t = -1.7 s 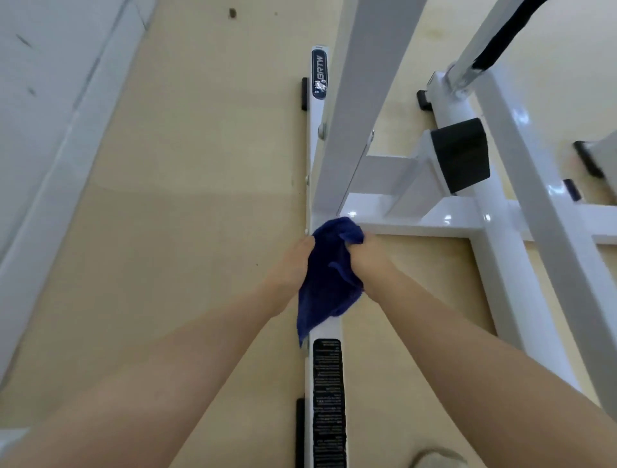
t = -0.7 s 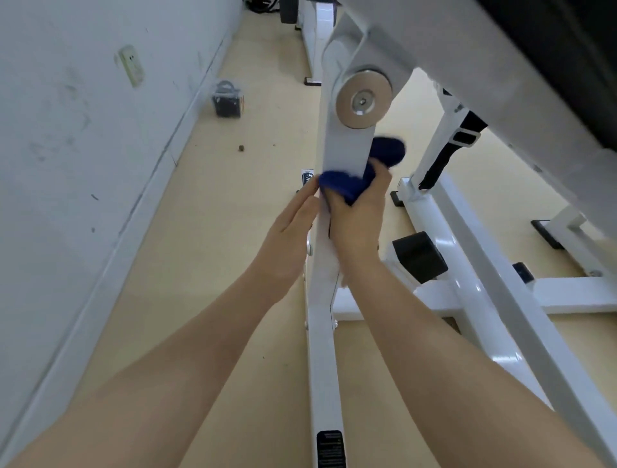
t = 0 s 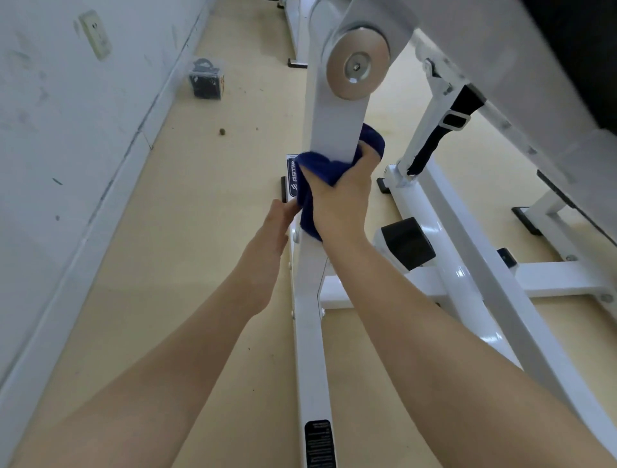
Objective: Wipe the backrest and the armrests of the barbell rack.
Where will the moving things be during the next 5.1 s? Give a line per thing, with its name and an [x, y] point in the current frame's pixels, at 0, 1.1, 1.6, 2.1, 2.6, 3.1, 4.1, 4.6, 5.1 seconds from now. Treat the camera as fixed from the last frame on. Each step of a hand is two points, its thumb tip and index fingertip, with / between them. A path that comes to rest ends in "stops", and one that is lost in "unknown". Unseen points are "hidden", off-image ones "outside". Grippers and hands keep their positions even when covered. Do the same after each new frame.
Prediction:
blue cleaning cloth: [330, 170] [326, 252] [322, 264] [315, 287] [331, 290] [378, 259] [370, 282] [351, 303] [347, 288]
left hand: [276, 201]/[315, 191] [287, 222]/[305, 207] [289, 249]/[309, 238] [292, 269]/[316, 272] [302, 273]/[311, 257] [318, 282]/[311, 267] [333, 299]/[336, 291] [320, 339]/[316, 303] [321, 351]/[314, 298]
right hand: [298, 164]/[346, 139] [315, 261]/[324, 231] [312, 265]/[327, 244] [301, 285]/[317, 272] [346, 274]/[345, 263] [390, 259]/[400, 230] [388, 278]/[402, 282] [369, 301]/[380, 279] [333, 318]/[336, 298]

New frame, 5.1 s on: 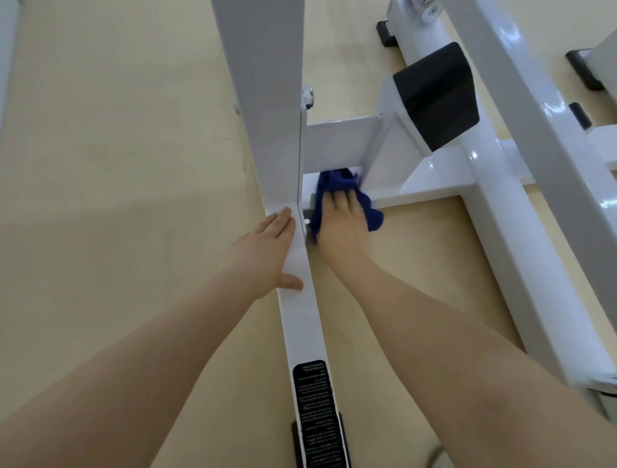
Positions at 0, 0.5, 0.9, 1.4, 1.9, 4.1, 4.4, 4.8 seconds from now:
blue cleaning cloth: [339, 189] [342, 209] [431, 179] [405, 194] [445, 189] [318, 229] [330, 188] [319, 198]
left hand: [307, 278]/[293, 208] [305, 281]/[294, 210] [341, 218]/[363, 181] [356, 190]/[368, 168] [370, 193]/[390, 167] [292, 255]/[294, 211] [289, 256]/[295, 211] [286, 254]/[292, 211]
right hand: [323, 231]/[325, 205] [361, 207]/[353, 192] [412, 209]/[425, 172] [411, 211]/[414, 163] [456, 190]/[471, 157] [323, 227]/[322, 218] [310, 206]/[313, 182] [326, 213]/[320, 188]

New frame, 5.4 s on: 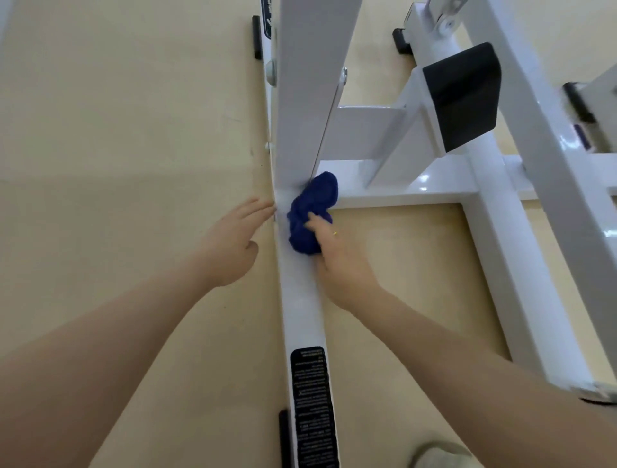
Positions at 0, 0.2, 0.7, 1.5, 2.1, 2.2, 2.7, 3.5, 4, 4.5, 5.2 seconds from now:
blue cleaning cloth: [310, 210] [286, 210] [282, 212] [229, 219] [224, 41] outside outside outside outside [235, 135] [241, 175]
left hand: [244, 236]/[273, 196] [220, 244]/[251, 195] [181, 224]/[207, 168] [143, 189]/[170, 134] [86, 86]/outside [91, 51]/outside outside outside outside [104, 32]/[155, 53] [163, 162]/[194, 171]
right hand: [318, 245]/[303, 223] [302, 233]/[285, 209] [278, 241]/[263, 218] [258, 216]/[242, 201] [287, 105]/[287, 109] outside unknown

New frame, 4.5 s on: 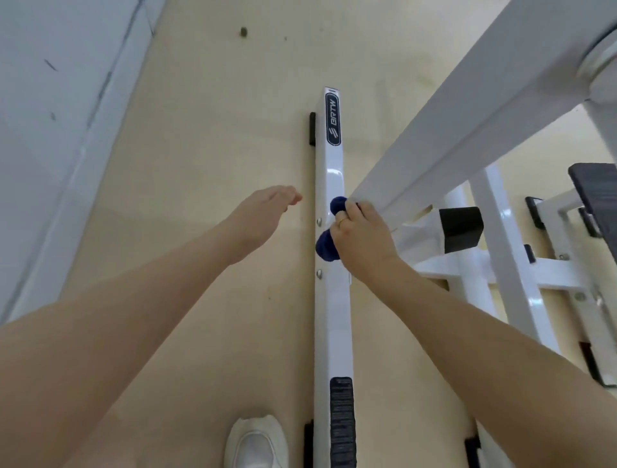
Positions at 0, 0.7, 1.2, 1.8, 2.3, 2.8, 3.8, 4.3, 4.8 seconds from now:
blue cleaning cloth: [330, 236] [303, 242] [298, 290] [302, 434] [313, 445] [316, 448] [329, 427] [318, 400] [358, 339]
left hand: [288, 187]/[305, 196] [267, 235]/[279, 240] [278, 265]/[289, 274] [301, 324]/[312, 334] [332, 374]/[339, 388] [338, 387]/[329, 365] [329, 384]/[326, 366] [312, 349]/[320, 347] [316, 293]/[322, 279]
right hand: [360, 246]/[360, 253] [315, 254]/[310, 248] [309, 319]/[312, 319] [320, 461]/[325, 455] [325, 467]/[322, 455] outside/[316, 452] [346, 439]/[344, 402] [323, 414]/[313, 391] [390, 318]/[360, 306]

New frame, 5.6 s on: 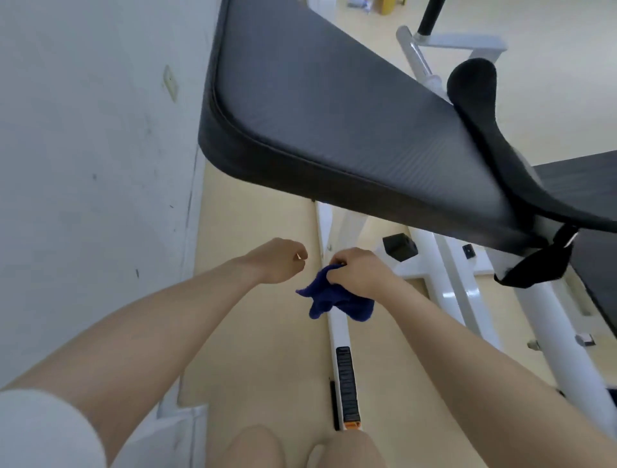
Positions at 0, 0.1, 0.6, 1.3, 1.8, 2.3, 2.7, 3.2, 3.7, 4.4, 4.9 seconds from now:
blue cleaning cloth: [334, 294] [332, 299] [352, 69] outside outside outside [326, 42] [321, 186] [341, 254] [332, 231] [333, 213]
left hand: [301, 255]/[306, 250] [291, 254]/[294, 249] outside outside outside outside [343, 29]/[345, 44] [338, 184]/[341, 197] [328, 216]/[334, 228] [332, 210]/[337, 221] [339, 197]/[336, 202]
right hand: [330, 273]/[329, 275] [328, 277]/[328, 281] [352, 7]/[390, 15] outside outside outside [341, 53]/[337, 49] [324, 191]/[323, 187] [326, 250]/[337, 257] [322, 222]/[329, 231] [331, 209]/[334, 221]

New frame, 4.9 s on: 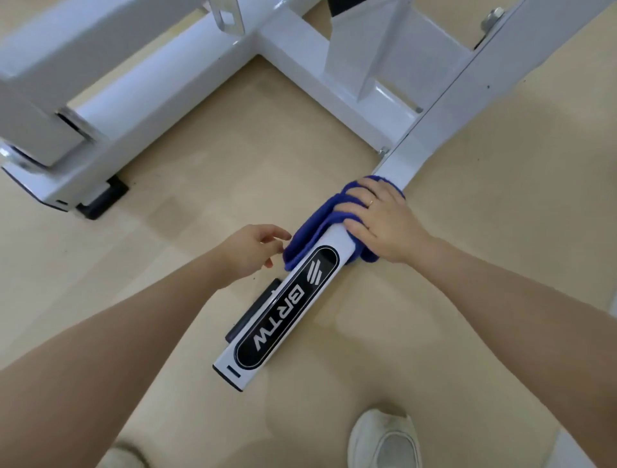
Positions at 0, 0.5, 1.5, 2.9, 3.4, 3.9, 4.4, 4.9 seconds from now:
blue cleaning cloth: [333, 218] [323, 237] [204, 375] [358, 212] [353, 226] [316, 247] [286, 286] [283, 294]
left hand: [281, 242]/[294, 239] [271, 305]/[279, 297] [165, 287]/[199, 281] [325, 256]/[333, 217] [306, 277]/[330, 253] [277, 310]/[294, 273] [245, 317]/[252, 323] [244, 340]/[265, 319]
right hand: [344, 217]/[336, 209] [299, 239]/[309, 245] [197, 368]/[212, 357] [353, 217]/[392, 201] [341, 220]/[384, 192] [314, 231]/[317, 221] [252, 304]/[263, 301] [274, 258]/[287, 263]

